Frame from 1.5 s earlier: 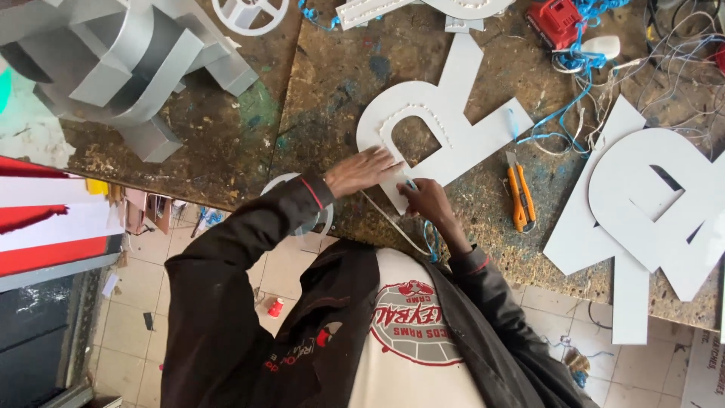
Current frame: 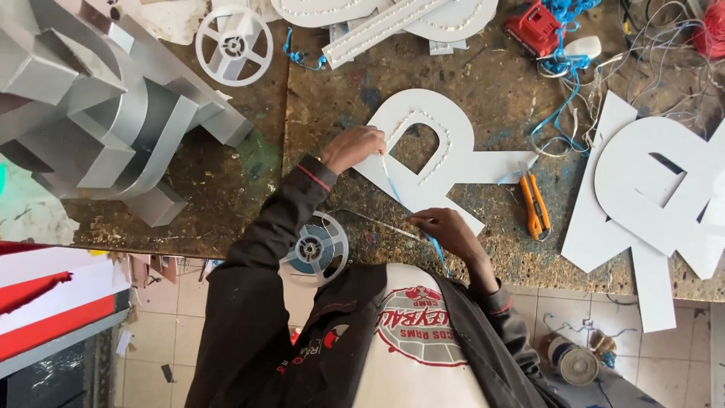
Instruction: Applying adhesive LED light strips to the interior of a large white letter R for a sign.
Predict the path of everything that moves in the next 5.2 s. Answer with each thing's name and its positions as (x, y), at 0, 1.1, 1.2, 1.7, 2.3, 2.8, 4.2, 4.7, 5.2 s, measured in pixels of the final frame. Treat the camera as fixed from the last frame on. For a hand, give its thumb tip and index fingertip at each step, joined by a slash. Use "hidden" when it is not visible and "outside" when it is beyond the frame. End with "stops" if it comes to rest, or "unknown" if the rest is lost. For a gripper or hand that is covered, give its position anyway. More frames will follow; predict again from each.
white LED strip: (391, 181) (400, 179) (398, 183) (389, 159) (397, 168) (400, 170) (402, 175) (422, 185) (425, 184)
blue adhesive backing ribbon: (437, 249) (486, 274) (446, 235) stops
left hand: (384, 151)/(380, 154) (375, 159)/(377, 160) (384, 157)/(381, 154) (379, 151)/(375, 153) (382, 149)/(373, 152) (376, 156)/(377, 157) (376, 150)/(371, 137) (373, 152)/(374, 142) (377, 152)/(378, 139)
right hand: (411, 222)/(408, 219) (512, 282)/(500, 284) (501, 244)/(524, 272) (383, 172)/(395, 166) (406, 176)/(407, 193) (412, 182)/(415, 189) (423, 186)/(423, 196) (460, 212)/(464, 226) (470, 217)/(476, 233)

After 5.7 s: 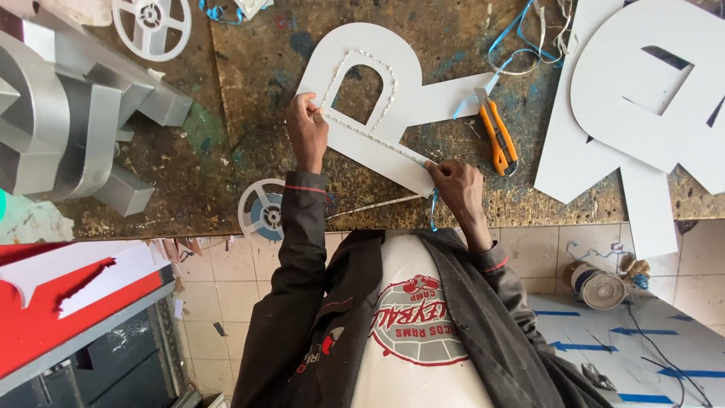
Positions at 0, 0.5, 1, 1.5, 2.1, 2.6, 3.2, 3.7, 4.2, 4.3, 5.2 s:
white LED strip: (376, 138) (379, 142) (387, 143) (426, 162) (430, 164) (429, 167) (433, 168) (434, 169) (437, 171) (437, 173) (425, 194)
blue adhesive backing ribbon: (434, 210) (434, 210) (434, 210) (453, 178) hidden hidden hidden hidden hidden hidden (470, 232)
left hand: (318, 112)/(315, 98) (319, 111)/(316, 97) (360, 140)/(366, 128) (416, 156)/(421, 152) (423, 161)/(418, 159) (423, 167)/(420, 163) (428, 170)/(424, 164) (430, 171)/(424, 167) (435, 174)/(432, 172) (434, 175)/(437, 172) (428, 177)/(429, 176)
right hand: (428, 165)/(439, 183) (428, 165)/(440, 185) (428, 165)/(439, 184) (481, 187)/(483, 197) (439, 174)/(448, 174) (433, 179)/(437, 170) (439, 175)/(441, 189) (435, 176)/(437, 182) (440, 174)/(436, 185) (430, 182)/(435, 188) (493, 208)/(495, 203)

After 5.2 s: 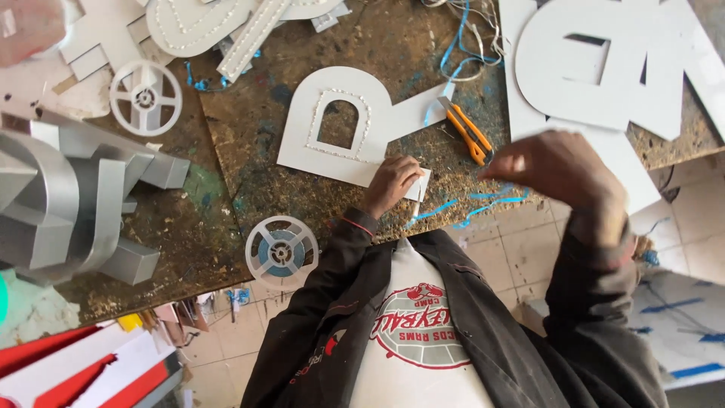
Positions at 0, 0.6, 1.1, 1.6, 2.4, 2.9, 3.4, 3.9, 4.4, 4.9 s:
large white letter R: (359, 130) (359, 130) (359, 130) (359, 130) (359, 130) (359, 130) (360, 117) (341, 99) (335, 94) (335, 94)
white LED strip: (420, 193) (424, 174) (424, 176) (423, 179) (423, 182) (424, 182) (415, 197) (377, 174) (333, 162) (324, 132)
white reel with blue-backed LED strip: (281, 252) (281, 252) (281, 252) (281, 252) (281, 252) (281, 252) (281, 252) (281, 252) (295, 203) (236, 209)
blue adhesive backing ribbon: (470, 206) (447, 181) stops
left hand: (419, 177)/(420, 175) (436, 188)/(423, 188) (425, 183)/(419, 187) (423, 186)/(417, 188) (415, 190)/(413, 196) (418, 189)/(412, 198) (399, 217)/(396, 218) (311, 210)/(322, 198) (284, 170)/(287, 159) (264, 179)/(258, 174)
right hand: (484, 174)/(484, 171) (426, 169)/(416, 169) (427, 170)/(419, 170) (424, 173)/(421, 168) (426, 169)/(422, 165) (424, 170)/(427, 156) (420, 186)/(423, 151) (414, 149)/(405, 129) (334, 153)/(336, 157) (373, 94)/(369, 98)

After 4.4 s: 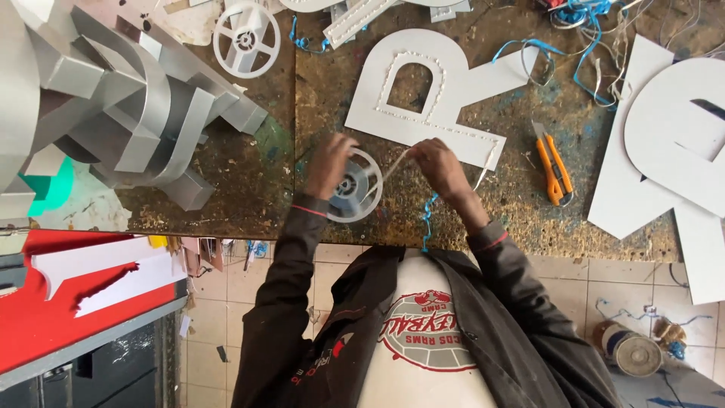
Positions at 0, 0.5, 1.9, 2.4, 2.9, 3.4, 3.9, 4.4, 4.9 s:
white LED strip: (402, 159) (407, 129) (453, 182) (471, 166) (474, 164) (469, 158) (440, 148) (404, 150) (445, 153)
white reel with blue-backed LED strip: (348, 185) (293, 173) (272, 168) stops
blue adhesive backing ribbon: (428, 215) (428, 215) (428, 215) (428, 215) (428, 215) (464, 204) (433, 176) (368, 173) (401, 163)
left hand: (350, 151)/(356, 142) (329, 154)/(324, 147) (433, 167)/(428, 167) (476, 171)/(470, 172) (472, 164)/(471, 164) (469, 154)/(463, 151) (408, 138)/(405, 140) (344, 146)/(339, 152) (429, 153)/(429, 132)
right hand: (407, 151)/(406, 155) (470, 107)/(462, 109) (485, 165)/(476, 161) (490, 153)/(480, 146) (475, 166)/(476, 162) (474, 160)/(480, 157) (480, 160)/(485, 157) (482, 154)/(485, 154) (480, 156)/(477, 155)

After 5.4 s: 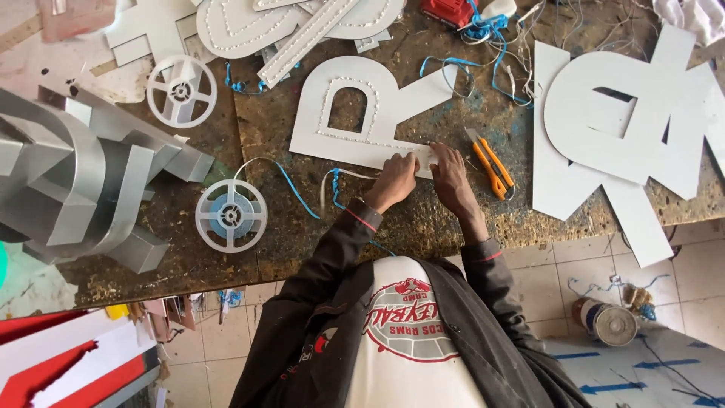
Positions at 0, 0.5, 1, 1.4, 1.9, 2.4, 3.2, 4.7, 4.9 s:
white LED strip: (417, 172) (419, 174) (396, 167) (382, 165) stops
left hand: (415, 172)/(414, 170) (412, 172)/(412, 170) (376, 162)/(372, 162) (348, 150)/(343, 151) (346, 153)/(336, 160) stops
right hand: (432, 163)/(437, 140) (423, 170)/(426, 168) (419, 175)/(424, 172) (417, 179)/(422, 175) (418, 179)/(422, 175) (417, 180)/(423, 178) (418, 180)/(423, 176) (418, 177)/(422, 175) (413, 179)/(415, 165)

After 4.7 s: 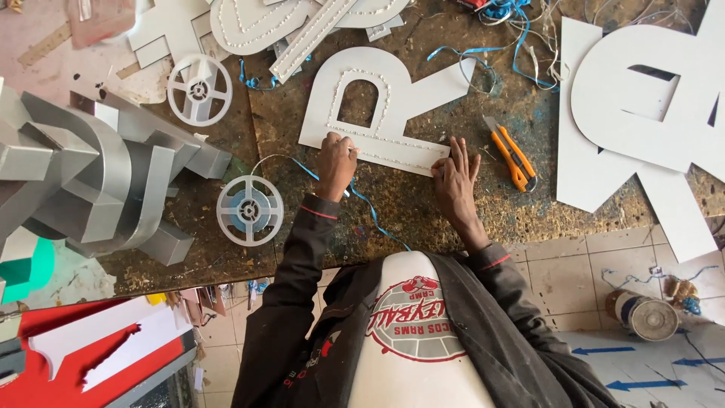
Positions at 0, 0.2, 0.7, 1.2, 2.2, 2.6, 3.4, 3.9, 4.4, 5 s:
large white letter R: (379, 112) (379, 112) (382, 113) (402, 119) stops
white LED strip: (392, 162) (392, 163) (385, 158) (392, 169) (417, 156) (409, 165) (405, 170) (403, 170) (403, 170) (388, 186)
blue adhesive backing ribbon: (369, 206) (369, 206) (369, 206) (363, 203) (375, 241) stops
left hand: (358, 150)/(350, 151) (353, 148)/(350, 152) (352, 158)/(354, 158) (350, 200)/(341, 210) (396, 171)/(395, 170) (395, 183)/(384, 169) (368, 197)/(369, 208) (367, 193)/(367, 203) (368, 194)/(368, 204) (364, 197)/(359, 213)
right hand: (431, 172)/(435, 170) (425, 174)/(428, 160) (427, 173)/(423, 149) (480, 129)/(464, 111) (447, 131)/(472, 104) (444, 132)/(470, 101) (443, 129)/(467, 95) (444, 128)/(461, 99) (445, 128)/(461, 99) (381, 200)/(393, 166)

